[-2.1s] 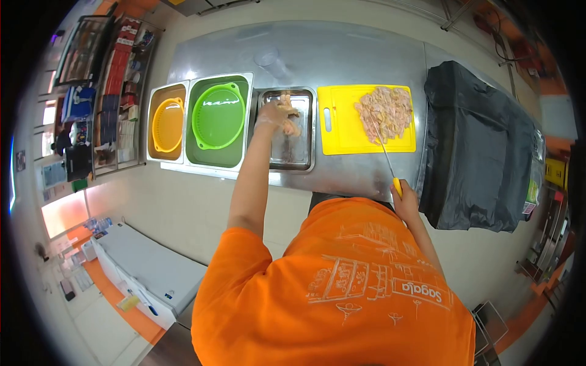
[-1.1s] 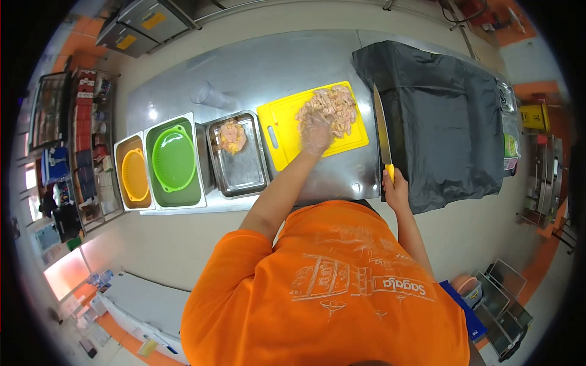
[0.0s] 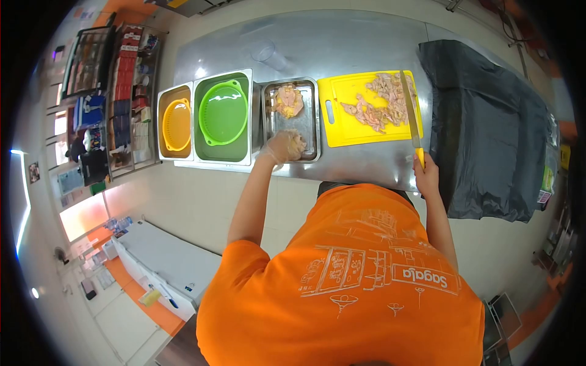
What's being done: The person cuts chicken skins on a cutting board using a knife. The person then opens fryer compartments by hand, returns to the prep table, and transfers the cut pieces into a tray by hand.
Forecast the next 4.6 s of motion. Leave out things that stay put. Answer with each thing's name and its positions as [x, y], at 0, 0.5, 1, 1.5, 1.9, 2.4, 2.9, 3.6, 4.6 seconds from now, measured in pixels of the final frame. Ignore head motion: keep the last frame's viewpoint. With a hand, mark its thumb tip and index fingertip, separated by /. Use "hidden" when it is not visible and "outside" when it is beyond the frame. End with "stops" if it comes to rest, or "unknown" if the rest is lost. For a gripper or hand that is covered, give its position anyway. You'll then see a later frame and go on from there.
yellow-handled knife: [413, 124] [456, 112] [464, 101] [442, 117] [380, 108] [434, 109] [456, 123] [441, 112] [428, 120]
chopped chicken skin pieces: [293, 145] [383, 102] [383, 102] [386, 103] [302, 131] [391, 98] [396, 95] [391, 97] [291, 143]
left hand: [298, 149]/[298, 135] [382, 129]/[364, 98] [387, 126]/[378, 103] [383, 118]/[379, 110] [316, 128]/[310, 124] [333, 140]/[326, 124] [400, 116]/[405, 88] [388, 103]/[392, 93] [297, 149]/[294, 144]
right hand: [416, 156]/[416, 160] [444, 142]/[443, 149] [452, 119]/[451, 130] [437, 144]/[437, 153] [401, 140]/[407, 143] [430, 131]/[432, 136] [447, 154]/[448, 158] [437, 144]/[439, 148] [424, 147]/[425, 150]

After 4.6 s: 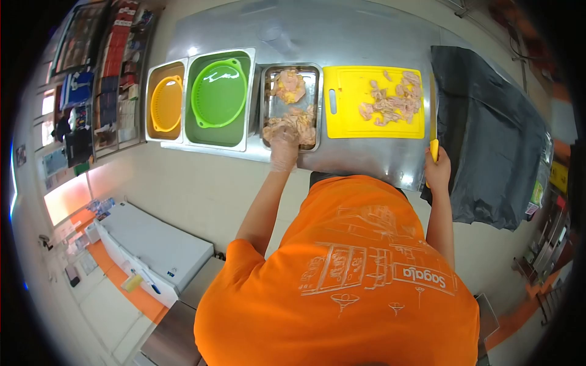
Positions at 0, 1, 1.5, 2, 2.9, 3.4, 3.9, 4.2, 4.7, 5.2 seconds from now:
yellow-handled knife: [434, 124] [456, 138] [449, 127] [440, 121] [438, 129] [444, 138] [441, 136] [438, 128] [419, 119] [419, 116]
chopped chicken skin pieces: [289, 131] [401, 103] [396, 105] [322, 90] [295, 126] stops
left hand: [297, 137]/[293, 132] [417, 118]/[415, 106] [406, 112]/[403, 106] [330, 98]/[331, 92] [385, 135]/[367, 103] [419, 119]/[414, 103] [392, 118]/[396, 110] [395, 107]/[392, 106] [302, 126]/[299, 118] [297, 138]/[287, 139]
right hand: [428, 149]/[428, 152] [447, 168]/[448, 170] [442, 160]/[444, 160] [433, 149]/[433, 152] [432, 161]/[434, 162] [439, 168]/[441, 167] [436, 168]/[439, 168] [432, 161]/[433, 161] [413, 153]/[414, 152] [419, 148]/[421, 147]

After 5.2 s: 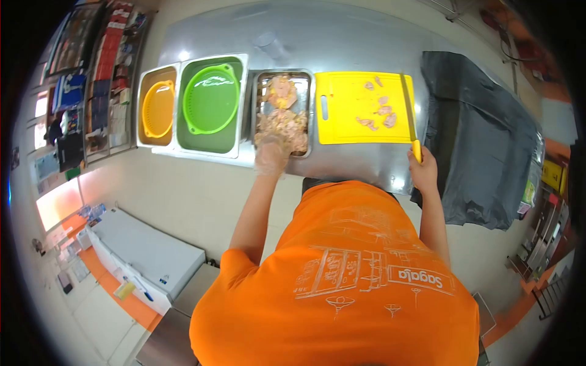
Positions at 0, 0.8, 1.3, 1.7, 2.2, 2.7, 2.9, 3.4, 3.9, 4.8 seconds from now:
yellow-handled knife: [410, 121] [431, 135] [428, 131] [432, 140] [425, 134] [425, 132] [421, 127] [410, 123] [427, 131] [384, 118]
left hand: [288, 144]/[279, 145] [380, 117]/[386, 111] [394, 126]/[395, 118] [370, 130]/[368, 108] [387, 116]/[389, 100] [372, 118]/[369, 113] [352, 108]/[350, 106] [296, 128]/[290, 121] [385, 102]/[378, 95] [283, 83]/[274, 86]
right hand: [410, 153]/[412, 151] [427, 168]/[430, 164] [426, 164]/[428, 160] [426, 170]/[428, 169] [421, 167]/[423, 166] [421, 164]/[422, 165] [418, 160]/[419, 159] [410, 157]/[411, 156] [425, 165]/[428, 162] [387, 158]/[391, 154]

